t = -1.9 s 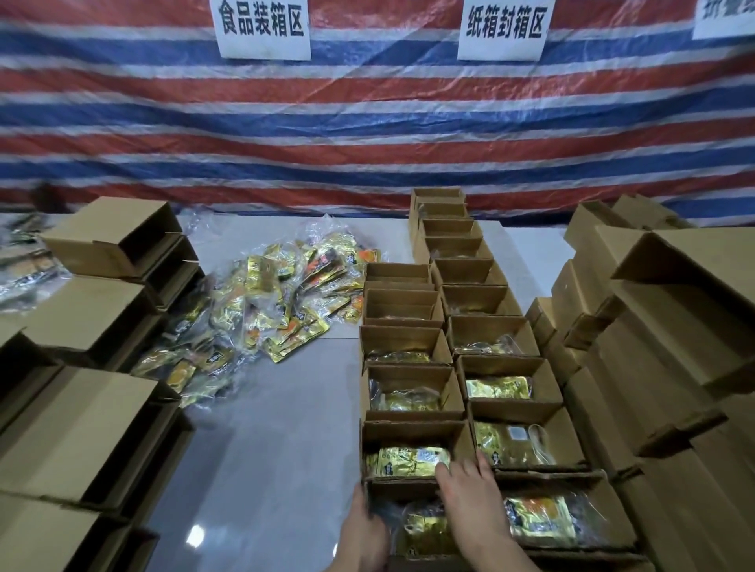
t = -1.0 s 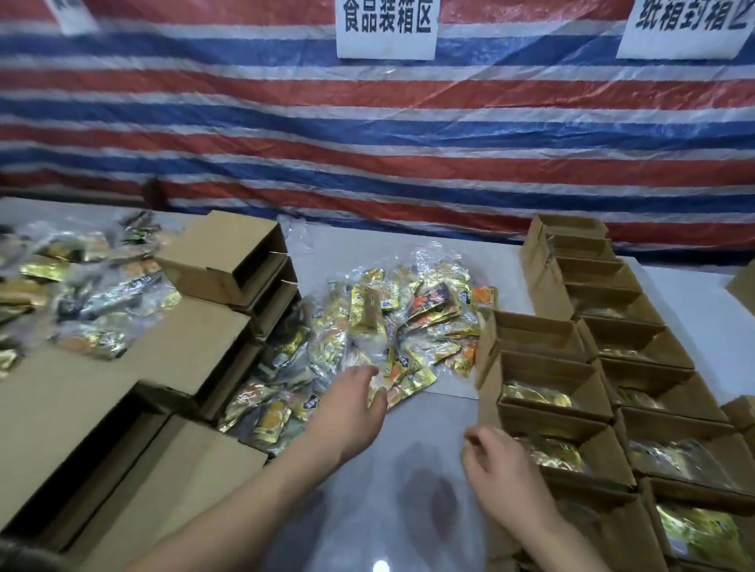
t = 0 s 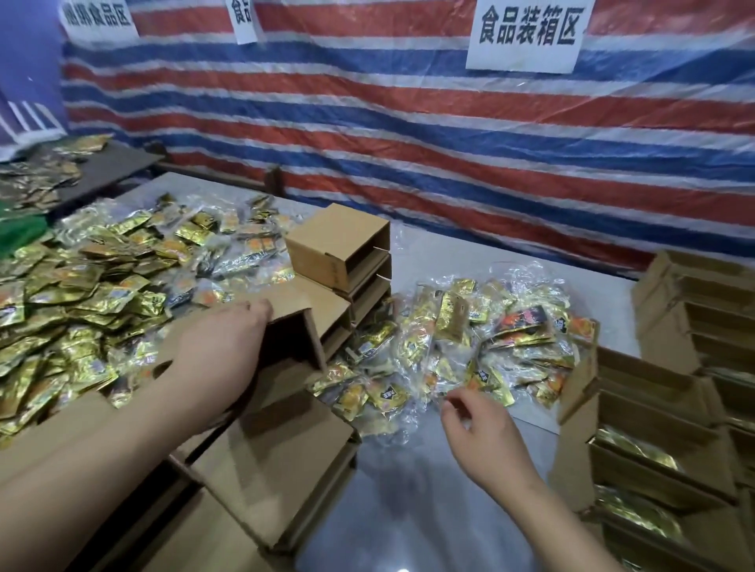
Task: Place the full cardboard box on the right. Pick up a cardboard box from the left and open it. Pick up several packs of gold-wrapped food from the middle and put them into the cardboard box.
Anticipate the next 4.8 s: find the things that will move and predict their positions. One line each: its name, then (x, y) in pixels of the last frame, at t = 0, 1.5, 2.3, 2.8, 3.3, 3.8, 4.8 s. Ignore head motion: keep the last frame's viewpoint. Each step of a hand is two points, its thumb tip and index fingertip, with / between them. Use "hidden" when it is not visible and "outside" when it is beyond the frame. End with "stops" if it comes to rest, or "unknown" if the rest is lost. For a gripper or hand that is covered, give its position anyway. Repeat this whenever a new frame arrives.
open cardboard box: (260, 344) (464, 563) hidden hidden outside outside outside
clear bag of gold food packs: (519, 326) (519, 326) (531, 325) (544, 346) (639, 484) (596, 545) outside
left hand: (240, 330)/(259, 316) (466, 516)/(451, 479) (544, 351)/(534, 325) (571, 300)/(571, 302) (709, 413)/(663, 410) (414, 508)/(415, 482) (403, 561)/(412, 495)
right hand: (443, 402)/(440, 409) (523, 504)/(533, 484) (562, 433)/(560, 428) (572, 361)/(592, 360) (611, 483)/(643, 401) (598, 549)/(560, 517) outside

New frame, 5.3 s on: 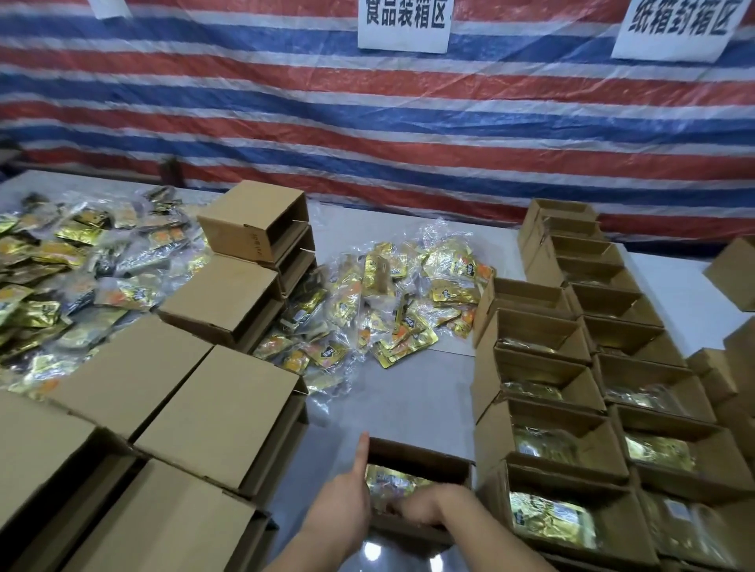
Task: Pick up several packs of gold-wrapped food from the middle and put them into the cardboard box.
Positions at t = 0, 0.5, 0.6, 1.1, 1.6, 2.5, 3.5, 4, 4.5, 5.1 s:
open cardboard box: (410, 493) (415, 495) (415, 495) (415, 495) (415, 495) (415, 495) (415, 495) (405, 506) (404, 504) (410, 512)
clear bag of gold food packs: (395, 486) (409, 500) (409, 500) (409, 500) (409, 500) (409, 500) (409, 500) (409, 500) hidden hidden
clear bag of gold food packs: (376, 276) (376, 276) (376, 276) (376, 276) (376, 276) (406, 277) (496, 383) (438, 447) (384, 481) (387, 499)
left hand: (364, 474)/(358, 437) (347, 393)/(342, 368) (322, 375)/(319, 366) (296, 404)/(275, 406) unknown
right hand: (386, 505)/(400, 518) (432, 428)/(428, 418) (435, 437)/(439, 410) (428, 464)/(433, 438) unknown

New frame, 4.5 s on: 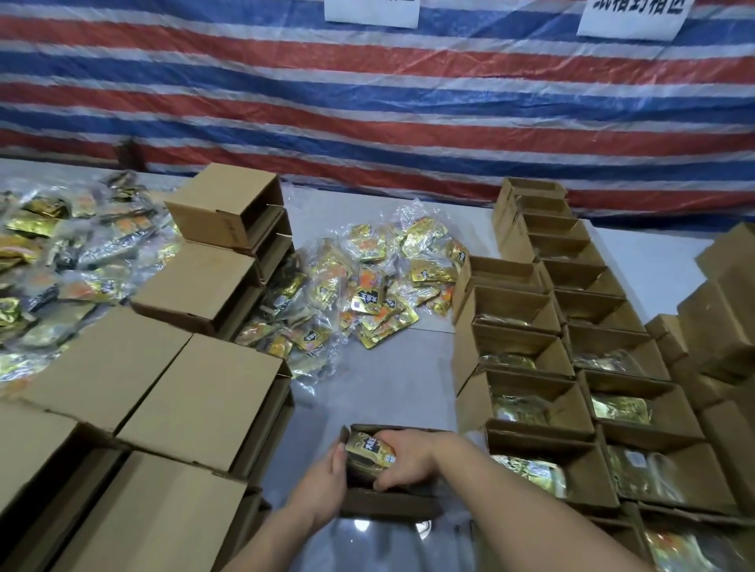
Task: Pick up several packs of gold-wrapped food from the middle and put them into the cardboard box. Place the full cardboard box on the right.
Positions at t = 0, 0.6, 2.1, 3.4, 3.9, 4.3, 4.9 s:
open cardboard box: (392, 474) (398, 480) (400, 486) (400, 480) outside outside outside
clear bag of gold food packs: (373, 454) (376, 470) (380, 487) (394, 479) outside outside outside
left hand: (340, 442)/(352, 439) (350, 442)/(352, 436) (344, 453)/(353, 475) (360, 454)/(369, 468) (332, 546)/(340, 554) outside outside
right hand: (374, 486)/(372, 449) (372, 494)/(383, 456) (415, 485)/(410, 471) (436, 468)/(442, 427) (448, 554)/(434, 515) outside outside

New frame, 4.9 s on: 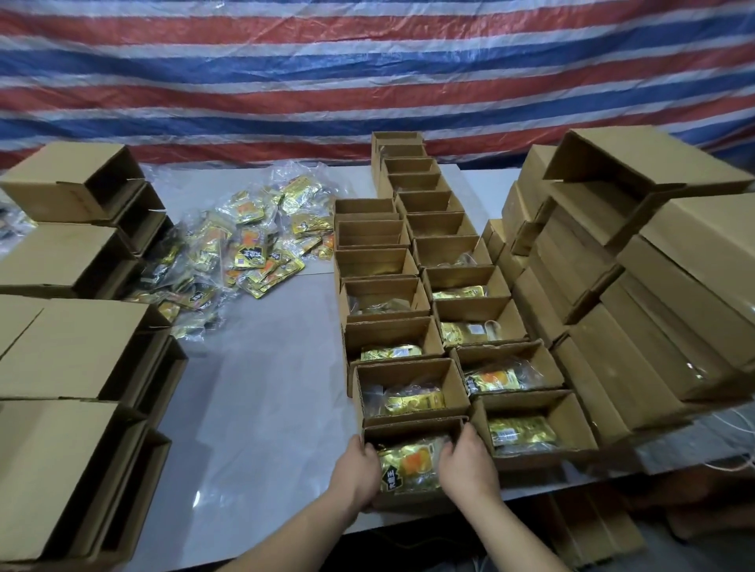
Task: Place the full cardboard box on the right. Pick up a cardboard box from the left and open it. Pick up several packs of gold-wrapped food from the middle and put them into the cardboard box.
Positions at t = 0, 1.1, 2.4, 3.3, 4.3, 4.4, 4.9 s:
open cardboard box: (413, 465) (414, 419) hidden hidden hidden hidden hidden
open cardboard box: outside outside outside (268, 353) hidden hidden hidden
left hand: (365, 441)/(370, 437) (221, 330)/(223, 332) outside (251, 326)/(244, 327) (305, 229)/(300, 211) (320, 229)/(314, 202) (306, 218)/(295, 208)
right hand: (447, 435)/(462, 419) (322, 340)/(316, 343) (94, 244)/(110, 235) (300, 337)/(299, 334) (314, 222)/(312, 222) (319, 219)/(315, 217) (333, 212)/(329, 211)

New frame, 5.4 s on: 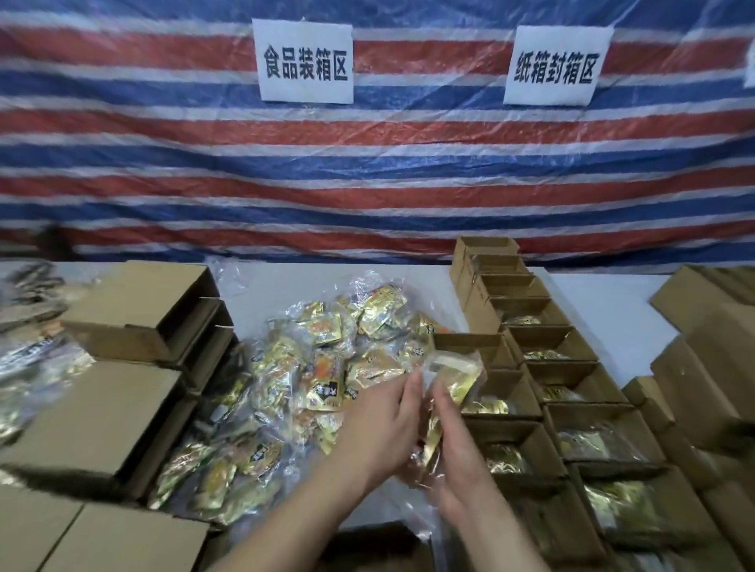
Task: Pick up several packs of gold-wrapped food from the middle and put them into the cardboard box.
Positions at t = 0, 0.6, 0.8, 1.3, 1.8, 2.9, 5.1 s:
open cardboard box: (372, 551) outside outside outside outside hidden hidden
clear bag of gold food packs: (436, 413) outside outside outside outside hidden hidden
clear bag of gold food packs: (323, 383) (323, 383) (323, 383) (323, 383) (323, 383) (325, 387) (476, 502)
left hand: (421, 371)/(422, 407) (318, 534)/(322, 550) (325, 543)/(329, 560) (328, 540)/(331, 560) (334, 514)/(335, 522) (341, 395)/(328, 367) (274, 540)/(280, 535)
right hand: (432, 381)/(394, 389) outside outside/(343, 567) outside/(345, 566) (372, 522)/(372, 513) (409, 464)/(407, 463) (461, 498)/(428, 492)

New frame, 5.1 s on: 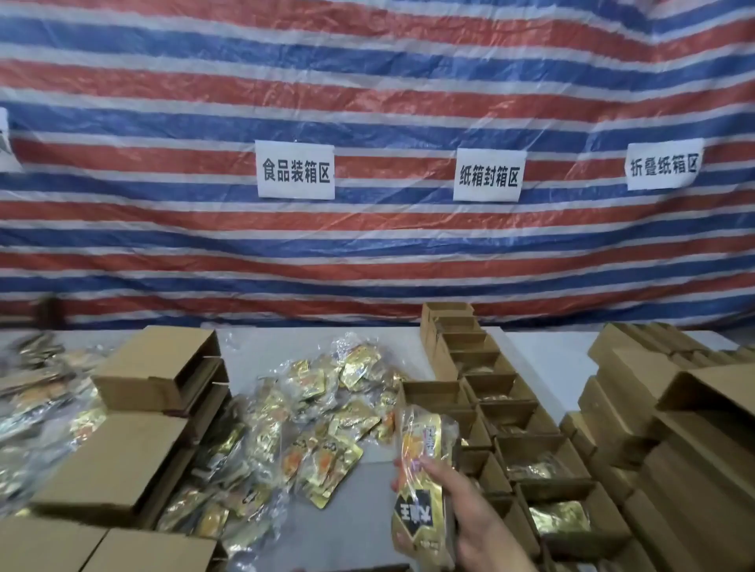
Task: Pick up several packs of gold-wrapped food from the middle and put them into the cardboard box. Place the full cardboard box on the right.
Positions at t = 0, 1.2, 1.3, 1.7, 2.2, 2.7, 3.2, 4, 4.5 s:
open cardboard box: hidden outside outside outside outside outside outside (449, 384) (497, 363)
clear bag of gold food packs: (425, 486) outside outside outside outside outside outside (448, 382) (497, 357)
left hand: (267, 563)/(272, 560) outside outside outside outside outside outside (402, 348)/(409, 351) (462, 339)/(462, 343)
right hand: (410, 472)/(391, 478) outside outside outside outside/(387, 557) outside outside (495, 345)/(493, 354) (525, 334)/(523, 338)

